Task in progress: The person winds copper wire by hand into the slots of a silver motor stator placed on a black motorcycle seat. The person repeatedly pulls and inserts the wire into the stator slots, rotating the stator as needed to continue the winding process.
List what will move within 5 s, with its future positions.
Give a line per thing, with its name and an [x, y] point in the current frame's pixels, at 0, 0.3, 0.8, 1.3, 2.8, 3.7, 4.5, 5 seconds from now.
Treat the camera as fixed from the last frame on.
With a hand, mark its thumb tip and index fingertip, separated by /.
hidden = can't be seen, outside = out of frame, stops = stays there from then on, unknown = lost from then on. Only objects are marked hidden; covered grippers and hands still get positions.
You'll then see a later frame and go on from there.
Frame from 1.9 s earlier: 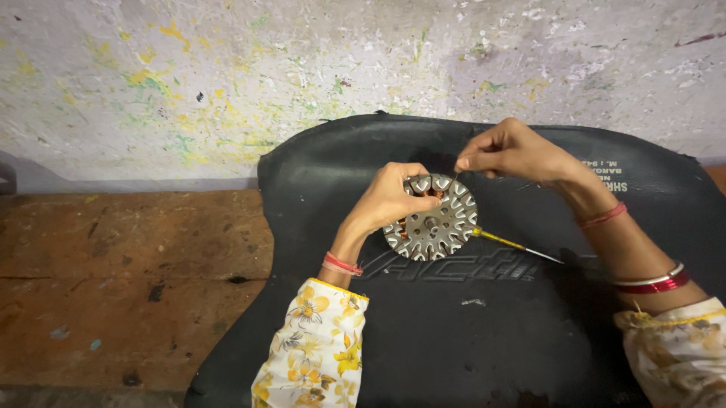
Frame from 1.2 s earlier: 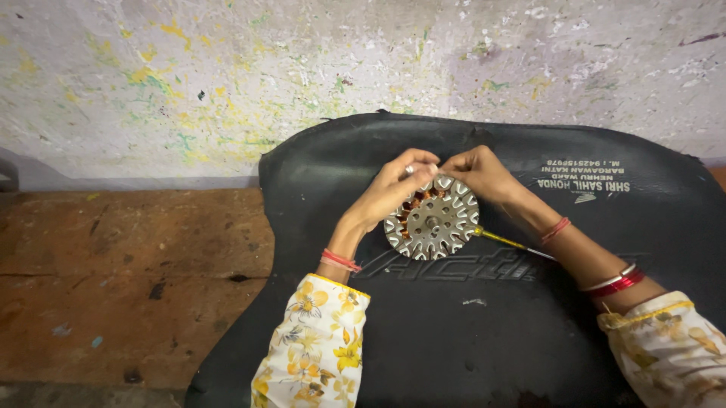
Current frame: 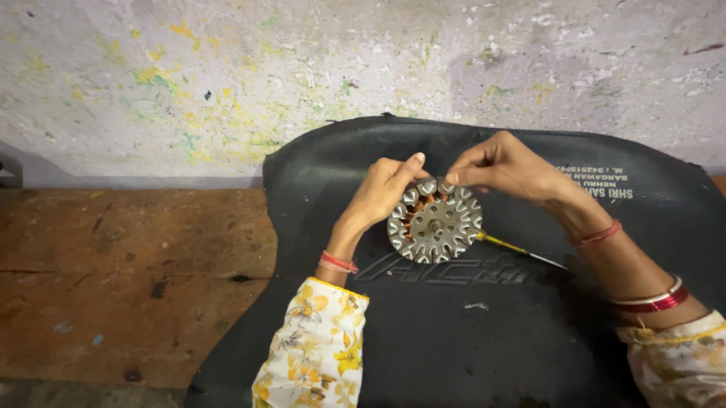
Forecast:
thin copper wire: [446, 181] [441, 201] [461, 237] [462, 179] [442, 192] [465, 192] [445, 176] [449, 171]
left hand: [419, 159]/[424, 180] [421, 172]/[422, 160] [438, 205]/[439, 187] [440, 210]/[439, 200] [415, 154]/[426, 170] [440, 210]/[444, 193] [441, 172]/[441, 189] [422, 155]/[431, 176]
right hand: [450, 180]/[447, 182] [447, 204]/[445, 208] [469, 242]/[468, 243] [468, 168]/[468, 174] [449, 194]/[445, 198] [469, 187]/[468, 198] [447, 176]/[441, 182] [457, 163]/[455, 171]

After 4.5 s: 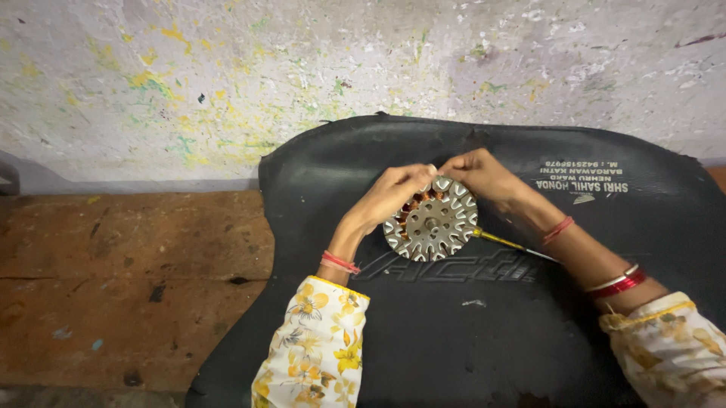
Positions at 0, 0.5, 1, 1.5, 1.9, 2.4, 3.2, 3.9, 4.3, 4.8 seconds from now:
thin copper wire: [438, 173] [442, 169] [430, 176] [434, 188] [437, 205] [453, 199] [452, 175] [436, 172] [442, 174] [504, 169]
left hand: [434, 169]/[435, 187] [414, 154]/[424, 174] [410, 159]/[419, 180] [411, 161]/[426, 183] [417, 168]/[423, 182] [436, 204]/[425, 197] [439, 202]/[428, 197] [422, 165]/[439, 180] [425, 177]/[430, 174] [424, 177]/[425, 169]
right hand: [440, 174]/[434, 180] [449, 161]/[448, 169] [441, 174]/[436, 178] [448, 191]/[439, 185] [447, 209]/[437, 205] [461, 201]/[452, 199] [453, 175]/[454, 177] [445, 171]/[446, 181] [477, 172]/[462, 160] [524, 163]/[520, 160]

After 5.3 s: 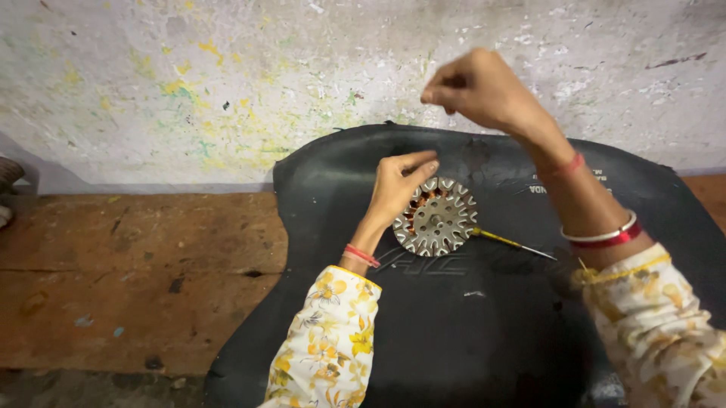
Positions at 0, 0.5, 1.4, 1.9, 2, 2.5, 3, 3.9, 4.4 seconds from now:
thin copper wire: [427, 113] [471, 155] [445, 166] [447, 181] [447, 183] [448, 185] [447, 185] [451, 198] [470, 219]
left hand: [434, 165]/[434, 153] [409, 164]/[411, 155] [427, 168]/[425, 160] [425, 172]/[423, 163] [425, 172]/[424, 164] [425, 173]/[426, 166] [424, 174]/[426, 168] [429, 170]/[434, 177] [445, 203]/[441, 193]
right hand: [426, 95]/[429, 95] [482, 154]/[481, 155] [453, 165]/[449, 159] [454, 183]/[449, 175] [455, 186]/[450, 177] [456, 188]/[451, 178] [456, 186]/[449, 178] [461, 200]/[448, 192] [481, 221]/[464, 216]

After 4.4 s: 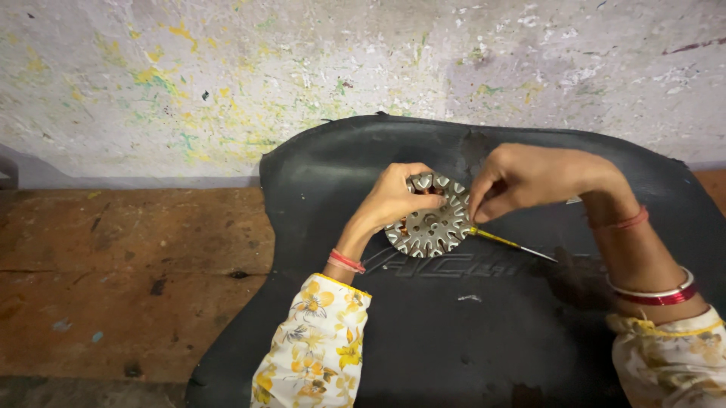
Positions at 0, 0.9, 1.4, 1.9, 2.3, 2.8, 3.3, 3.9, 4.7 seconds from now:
thin copper wire: [467, 219] [450, 160] [444, 163] [450, 196] [464, 228] [472, 170] [464, 158] [442, 166] [440, 187]
left hand: [441, 201]/[437, 189] [446, 195]/[441, 175] [412, 148]/[428, 169] [404, 147]/[422, 172] [428, 166]/[419, 175] [441, 200]/[434, 195] [442, 200]/[438, 194] [420, 157]/[420, 177] [414, 154]/[420, 173]
right hand: [479, 222]/[461, 215] [460, 154]/[458, 150] [453, 162]/[454, 162] [461, 199]/[448, 192] [476, 230]/[460, 226] [481, 167]/[473, 160] [472, 152]/[472, 149] [448, 162]/[450, 163] [454, 189]/[440, 186]

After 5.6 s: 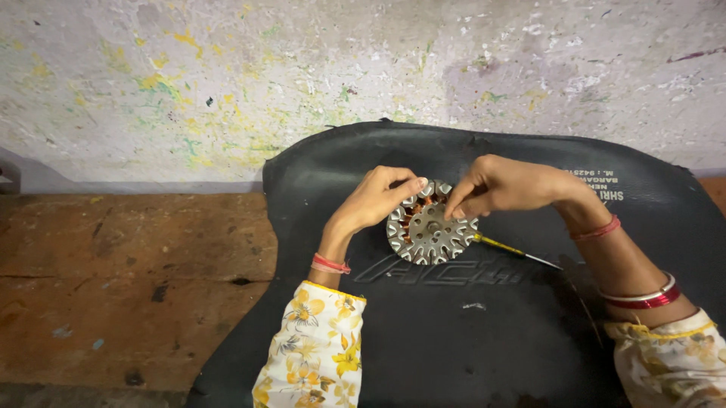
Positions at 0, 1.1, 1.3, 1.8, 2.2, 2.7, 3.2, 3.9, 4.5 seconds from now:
thin copper wire: [446, 216] [454, 177] [444, 176] [441, 171] [436, 189] [444, 218] [467, 198] [448, 169] [442, 174]
left hand: [423, 183]/[417, 190] [438, 208]/[431, 200] [442, 203]/[439, 185] [412, 159]/[422, 178] [419, 170]/[413, 182] [417, 175]/[413, 179] [438, 208]/[428, 201] [441, 207]/[431, 202] [435, 181]/[440, 180]
right hand: [460, 219]/[444, 217] [461, 174]/[457, 168] [448, 177]/[445, 174] [447, 168]/[451, 174] [450, 192]/[438, 187] [458, 221]/[442, 218] [477, 200]/[463, 194] [454, 166]/[456, 164] [446, 171]/[445, 169]

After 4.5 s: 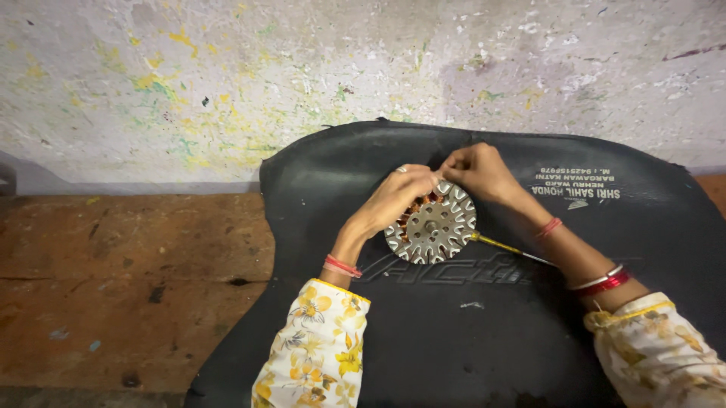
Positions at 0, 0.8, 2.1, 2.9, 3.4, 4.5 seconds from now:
thin copper wire: [440, 175] [434, 182] [462, 215] [592, 331] hidden hidden
left hand: [433, 181]/[438, 181] [420, 176]/[415, 182] [434, 209]/[429, 201] [432, 207]/[427, 199] [434, 205]/[427, 201] [434, 204]/[431, 196]
right hand: [444, 171]/[443, 170] [446, 179]/[438, 176] [465, 220]/[460, 212] [610, 329]/[605, 337] [678, 170]/[659, 186] [517, 166]/[511, 129]

